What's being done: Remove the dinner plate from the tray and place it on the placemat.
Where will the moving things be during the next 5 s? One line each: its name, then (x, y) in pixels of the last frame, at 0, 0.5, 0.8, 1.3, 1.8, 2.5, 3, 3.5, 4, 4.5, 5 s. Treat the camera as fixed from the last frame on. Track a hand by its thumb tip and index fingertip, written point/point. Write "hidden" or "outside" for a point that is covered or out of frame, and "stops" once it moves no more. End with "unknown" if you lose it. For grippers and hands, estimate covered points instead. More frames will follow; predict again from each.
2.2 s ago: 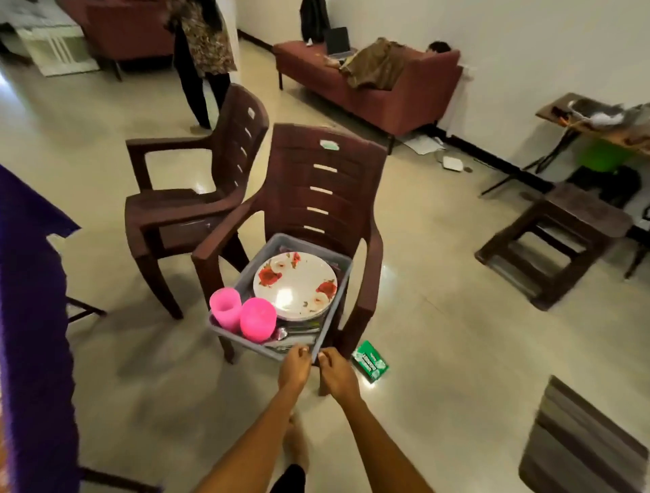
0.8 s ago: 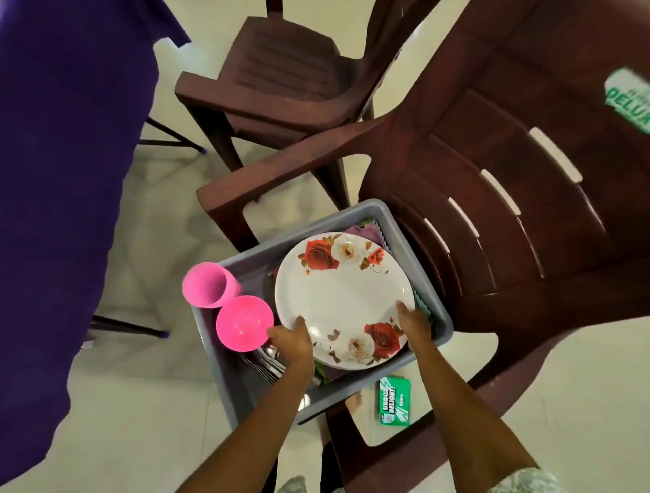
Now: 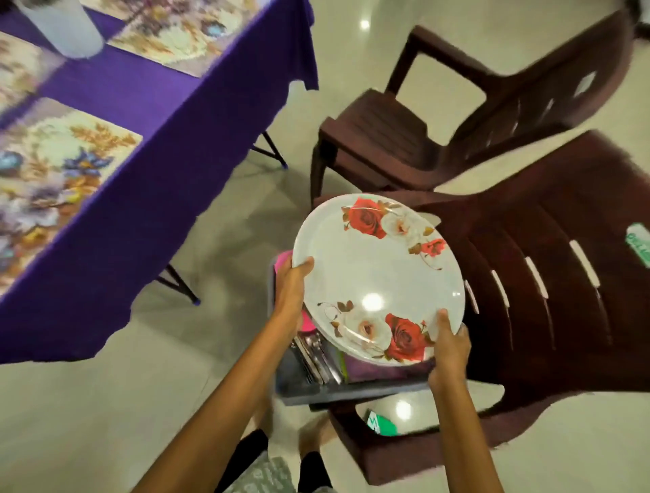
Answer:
white rose-patterned dinner plate: (379, 278) (178, 208) (33, 205) (24, 177) (31, 187) (21, 187) (28, 194) (58, 165) (148, 68) (213, 26) (207, 32)
left hand: (313, 264)/(314, 253) (28, 221)/(36, 199) outside outside outside outside outside outside (48, 39)/(39, 46) (159, 27)/(137, 28) (156, 31)/(136, 38)
right hand: (441, 311)/(444, 313) (258, 204)/(270, 207) (90, 167)/(121, 169) (41, 106)/(60, 116) (43, 120)/(63, 123) (62, 138)/(76, 140) (62, 136)/(86, 135) (77, 98)/(100, 109) (186, 12)/(194, 17) outside outside

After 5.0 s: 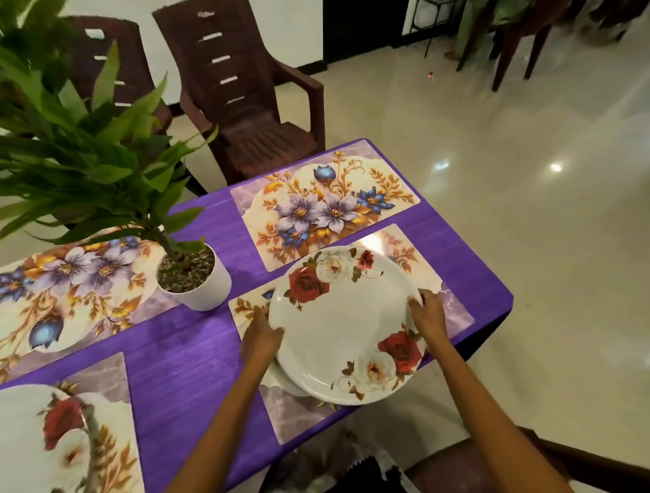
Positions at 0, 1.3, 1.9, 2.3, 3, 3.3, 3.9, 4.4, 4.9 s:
white rose-patterned dinner plate: (347, 324) (417, 243) (476, 187) (447, 172) (365, 154) (333, 175) (320, 186) (262, 142) (181, 142)
left hand: (284, 326)/(262, 310) (348, 218)/(336, 208) (417, 179)/(403, 179) (387, 170)/(382, 174) (355, 187)/(347, 192) (338, 214)/(326, 216) (327, 221)/(320, 230) (276, 154)/(273, 173) (214, 145)/(206, 151)
right hand: (410, 295)/(415, 292) (492, 227)/(490, 227) (522, 153)/(515, 158) (479, 140)/(474, 143) (368, 111)/(361, 117) (325, 133)/(321, 139) (302, 146)/(300, 152) (246, 105)/(245, 116) (170, 105)/(164, 115)

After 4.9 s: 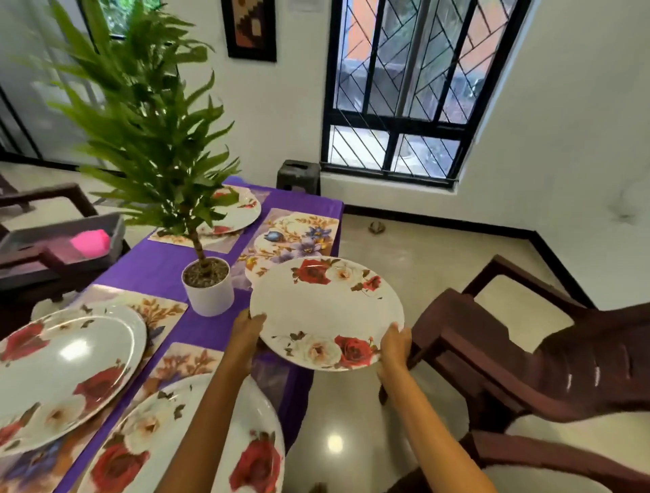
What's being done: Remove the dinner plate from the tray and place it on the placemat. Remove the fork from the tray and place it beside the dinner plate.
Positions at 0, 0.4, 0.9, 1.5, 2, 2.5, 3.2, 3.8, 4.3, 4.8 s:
white rose-patterned dinner plate: (327, 313) (318, 254) (296, 246) (293, 248) (289, 242) stops
left hand: (266, 315)/(270, 309) (277, 266)/(272, 256) (268, 262)/(258, 256) (263, 264)/(253, 264) (314, 211)/(300, 205) (347, 183)/(338, 177) (333, 166)/(323, 165) (263, 158)/(262, 163) (207, 156)/(211, 156) (155, 172)/(156, 169)
right hand: (396, 327)/(396, 324) (364, 254)/(363, 254) (329, 245)/(328, 242) (327, 246)/(333, 240) (330, 208)/(331, 210) (356, 183)/(360, 179) (337, 159)/(335, 157) (266, 152)/(265, 157) (209, 152)/(207, 157) (155, 164)/(157, 167)

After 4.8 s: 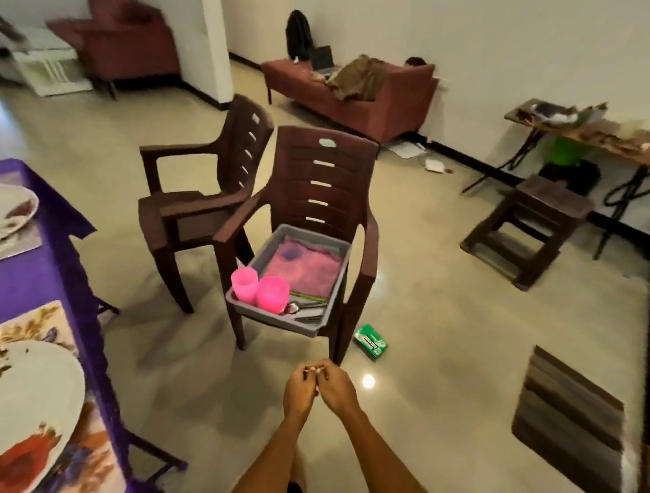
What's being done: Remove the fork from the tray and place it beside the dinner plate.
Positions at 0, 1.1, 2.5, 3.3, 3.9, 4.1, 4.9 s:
steel fork: hidden (292, 315) (244, 268) outside outside outside outside
steel fork: hidden hidden hidden (9, 464) outside outside outside
left hand: (312, 372)/(320, 375) (303, 313)/(305, 321) (245, 265)/(248, 263) outside outside outside outside
right hand: (317, 371)/(310, 374) (308, 311)/(302, 314) (256, 275)/(257, 273) (49, 454)/(39, 466) outside outside outside

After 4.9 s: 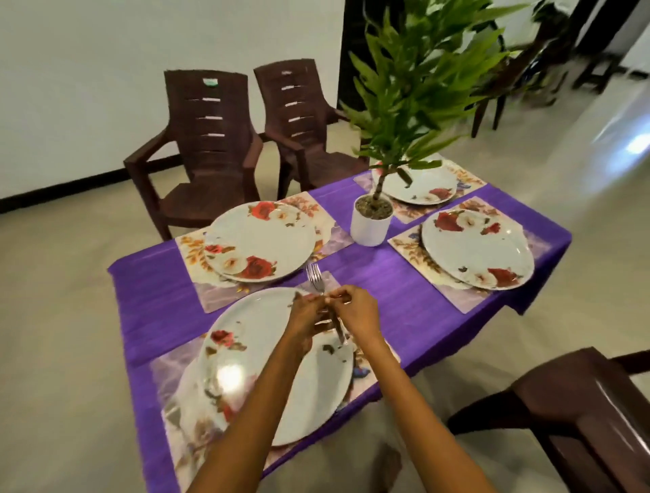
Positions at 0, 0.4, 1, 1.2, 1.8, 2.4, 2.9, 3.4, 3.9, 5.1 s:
steel fork: (324, 298) (404, 261) (413, 257) (411, 261) (410, 261) (458, 211) (518, 189) (563, 177) (550, 170) (462, 126)
steel fork: hidden hidden (438, 259) (433, 269) (431, 272) stops
steel fork: hidden hidden hidden hidden hidden hidden hidden (570, 183) (559, 171) hidden
left hand: (331, 300)/(341, 297) (414, 263)/(417, 265) (416, 250)/(417, 253) (414, 255)/(412, 258) (414, 253)/(411, 258) (463, 203)/(462, 208) (521, 191)/(521, 196) (569, 178)/(572, 182) (559, 172)/(563, 174) (463, 126)/(471, 124)
right hand: (328, 298)/(328, 295) (416, 271)/(412, 275) (441, 259)/(437, 262) (442, 268)/(437, 269) (439, 273)/(438, 274) (471, 197)/(463, 205) (527, 199)/(517, 205) (571, 189)/(564, 193) (562, 176)/(556, 181) (472, 131)/(470, 135)

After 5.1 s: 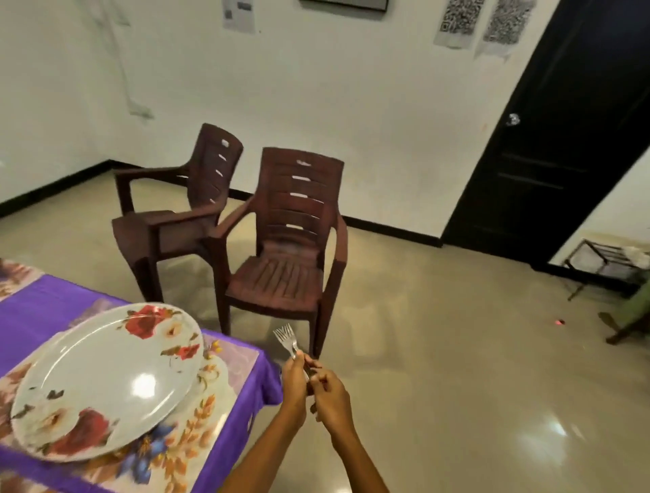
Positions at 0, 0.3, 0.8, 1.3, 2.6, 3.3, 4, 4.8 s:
steel fork: (296, 352) (272, 284) (217, 243) (131, 238) (134, 364) (221, 400) (224, 395) (6, 281)
steel fork: hidden hidden (226, 234) (149, 238) (129, 352) (222, 389) (225, 382) hidden
left hand: (300, 354)/(311, 364) (273, 285)/(286, 282) (212, 242)/(226, 240) (126, 240)/(141, 237) (128, 361)/(128, 356) (221, 399)/(222, 395) (223, 400)/(228, 404) outside
right hand: (314, 378)/(307, 381) (288, 302)/(281, 304) (240, 242)/(240, 246) (165, 242)/(165, 245) (137, 343)/(146, 340) (217, 387)/(220, 385) (216, 388)/(215, 391) (15, 276)/(2, 282)

